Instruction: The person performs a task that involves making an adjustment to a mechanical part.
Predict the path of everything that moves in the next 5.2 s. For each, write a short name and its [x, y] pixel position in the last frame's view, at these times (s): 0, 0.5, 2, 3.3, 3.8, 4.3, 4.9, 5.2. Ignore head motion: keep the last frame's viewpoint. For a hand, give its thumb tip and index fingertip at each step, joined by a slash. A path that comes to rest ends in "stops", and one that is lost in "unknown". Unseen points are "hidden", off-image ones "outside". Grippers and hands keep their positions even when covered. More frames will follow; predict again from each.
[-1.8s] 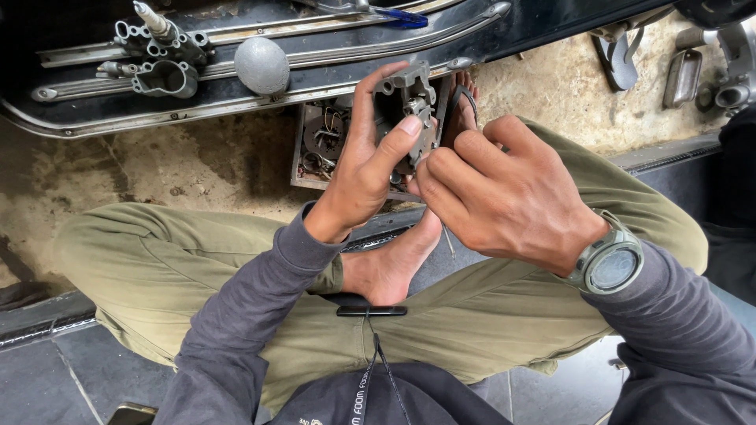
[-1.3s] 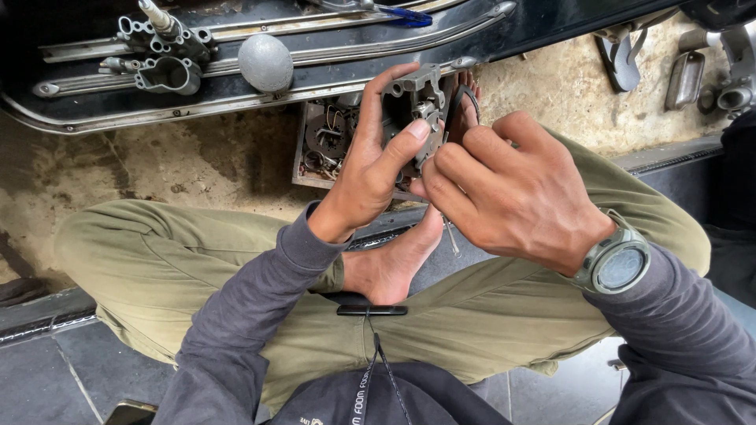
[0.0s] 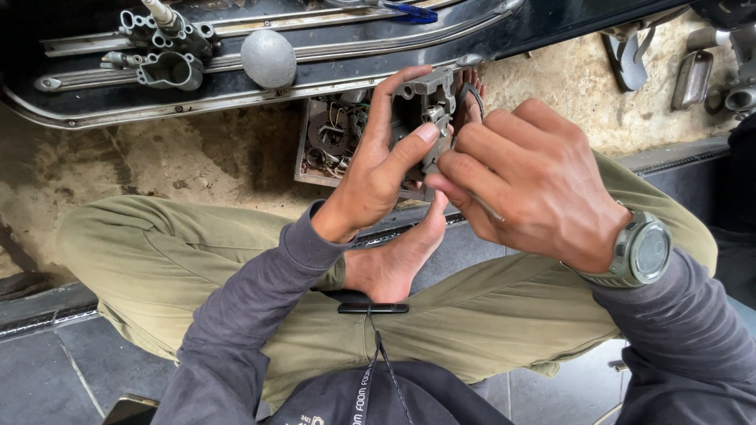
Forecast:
left hand: [425, 130]/[427, 72] [427, 129]/[431, 72] [419, 117]/[419, 80] [409, 124]/[417, 88] [401, 124]/[410, 87] [402, 124]/[427, 92] [402, 121]/[426, 99] [399, 121]/[424, 103]
right hand: [430, 174]/[460, 171] [437, 171]/[456, 167] [432, 182]/[449, 168] [435, 183]/[446, 165] [443, 182]/[447, 169] [440, 189]/[443, 169] [436, 184]/[450, 172] [432, 196]/[442, 172]

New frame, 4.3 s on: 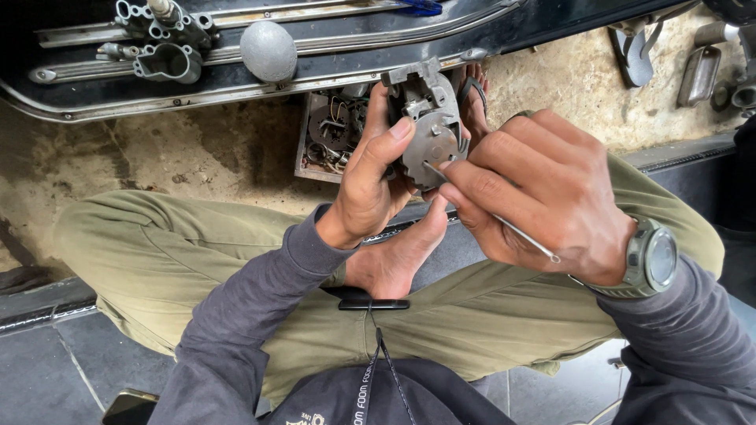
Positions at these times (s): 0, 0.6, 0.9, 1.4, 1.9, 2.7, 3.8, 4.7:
gray metal gear selector with notched disc: [426, 125] [428, 126] [428, 126] [428, 128] [430, 128] [432, 131] [440, 138] [438, 134]
thin metal rod with looped end: [491, 214] [496, 209] [487, 218] [491, 220] [488, 213] [571, 202] [546, 181] [528, 192]
left hand: [407, 124]/[432, 90] [407, 121]/[431, 97] [403, 121]/[429, 102] [405, 123]/[439, 102] [408, 115]/[439, 108] [404, 112]/[472, 135] [411, 106]/[466, 89] [421, 117]/[426, 82]
right hand: [445, 193]/[448, 171] [442, 187]/[455, 174] [437, 199]/[448, 175] [440, 204]/[448, 177] [448, 192]/[448, 171] [509, 184]/[495, 169] [503, 175]/[477, 151] [481, 185]/[477, 161]

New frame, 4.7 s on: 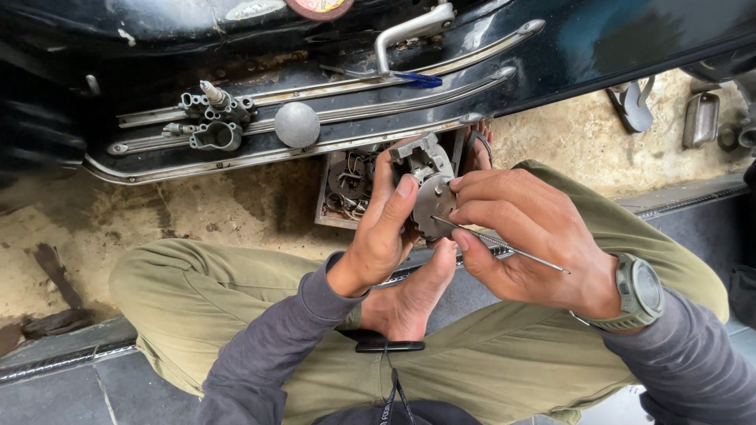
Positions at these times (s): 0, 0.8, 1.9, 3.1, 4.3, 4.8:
left hand: [412, 179]/[418, 149] [418, 183]/[427, 161] [409, 172]/[458, 193] [411, 180]/[422, 156] [430, 182]/[433, 135] [427, 174]/[431, 153]

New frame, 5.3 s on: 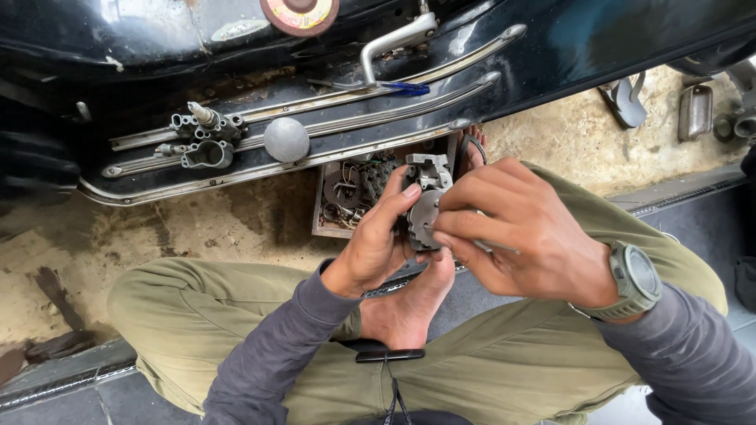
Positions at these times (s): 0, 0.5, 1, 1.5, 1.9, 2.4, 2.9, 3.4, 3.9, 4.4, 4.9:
gray metal gear selector with notched disc: [428, 203] [430, 199] [437, 204] [436, 202] [440, 204] [442, 207] [440, 205] [442, 196] [438, 199] stops
thin metal rod with looped end: [481, 243] [488, 245] [493, 239] [487, 249] [490, 244] [489, 245] [493, 245] [522, 218] [498, 230] [485, 240] [482, 239]
left hand: [418, 188]/[427, 179] [417, 193]/[417, 161] [419, 192]/[443, 168] [423, 194]/[438, 164] [426, 200]/[440, 161] [427, 200]/[445, 169] [431, 203]/[445, 164] [421, 193]/[439, 157] [406, 189]/[439, 169] [409, 189]/[453, 179] [407, 187]/[451, 238]
right hand: [436, 237]/[441, 228] [445, 231]/[450, 228] [447, 233]/[455, 228] [449, 237]/[454, 231] [449, 241]/[453, 232] [449, 243]/[455, 234] [453, 242]/[457, 234] [479, 208]/[464, 203] [464, 227]/[459, 220] [458, 230]/[450, 226] [455, 225]/[447, 223]

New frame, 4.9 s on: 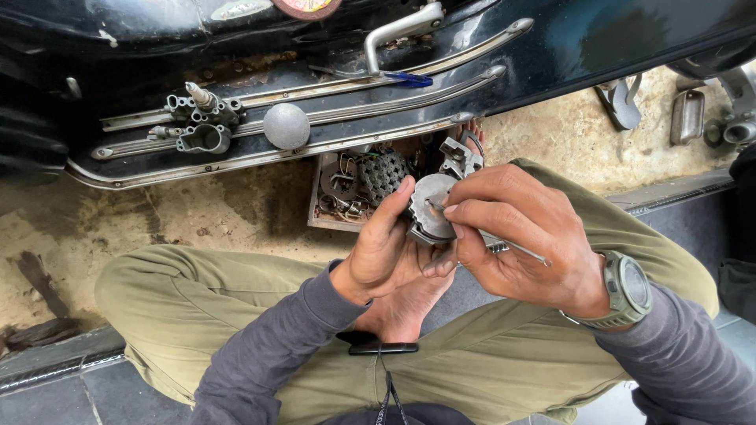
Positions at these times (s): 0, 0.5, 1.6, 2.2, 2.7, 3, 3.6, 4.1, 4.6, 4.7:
gray metal gear selector with notched disc: [439, 196] [437, 201] [430, 209] [432, 206] [435, 210] [435, 209] [429, 202] stops
thin metal rod with looped end: [488, 234] [484, 225] [492, 230] [503, 225] [512, 212] [513, 210] [494, 219] [494, 220] [499, 214] [498, 213]
left hand: [410, 179]/[453, 232] [405, 174]/[455, 231] [412, 187]/[446, 173] [412, 197]/[444, 170] [413, 209]/[444, 171] [416, 202]/[446, 173] [406, 186]/[443, 171] [413, 189]/[435, 164] [414, 190]/[438, 165] [416, 190]/[440, 168]
right hand: [461, 219]/[452, 217] [455, 215]/[448, 211] [454, 225]/[455, 217] [464, 223]/[462, 213] [472, 215]/[466, 213] [473, 216]/[465, 210] [461, 215]/[455, 206] [462, 215]/[458, 207] [461, 217]/[447, 204] [462, 216]/[444, 203]

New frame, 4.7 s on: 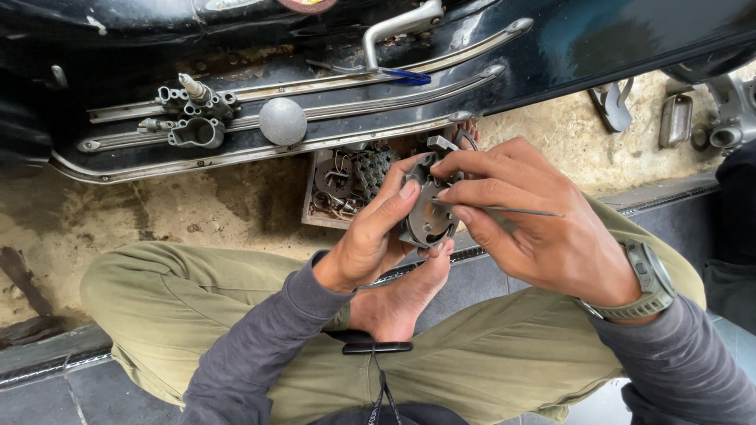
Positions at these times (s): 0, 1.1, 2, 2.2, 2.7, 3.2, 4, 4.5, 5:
gray metal gear selector with notched disc: [429, 198] [427, 197] [425, 204] [425, 202] [427, 202] [426, 203] [424, 255] [453, 258] [432, 209]
thin metal rod with looped end: [497, 209] [493, 213] [491, 213] [493, 219] [493, 220] [496, 218] [494, 280] [546, 315] [521, 254]
left hand: [414, 186]/[437, 164] [410, 180]/[436, 161] [405, 177]/[439, 162] [405, 177]/[438, 163] [407, 175]/[442, 165] [406, 175]/[437, 169] [426, 253]/[433, 193] [442, 266]/[449, 190] [419, 210]/[426, 160]
right hand: [461, 211]/[442, 199] [460, 208]/[440, 199] [458, 215]/[442, 205] [457, 214]/[440, 201] [454, 221]/[437, 204] [454, 222]/[440, 211] [464, 292]/[450, 277] [518, 313]/[499, 293] [496, 244]/[474, 232]

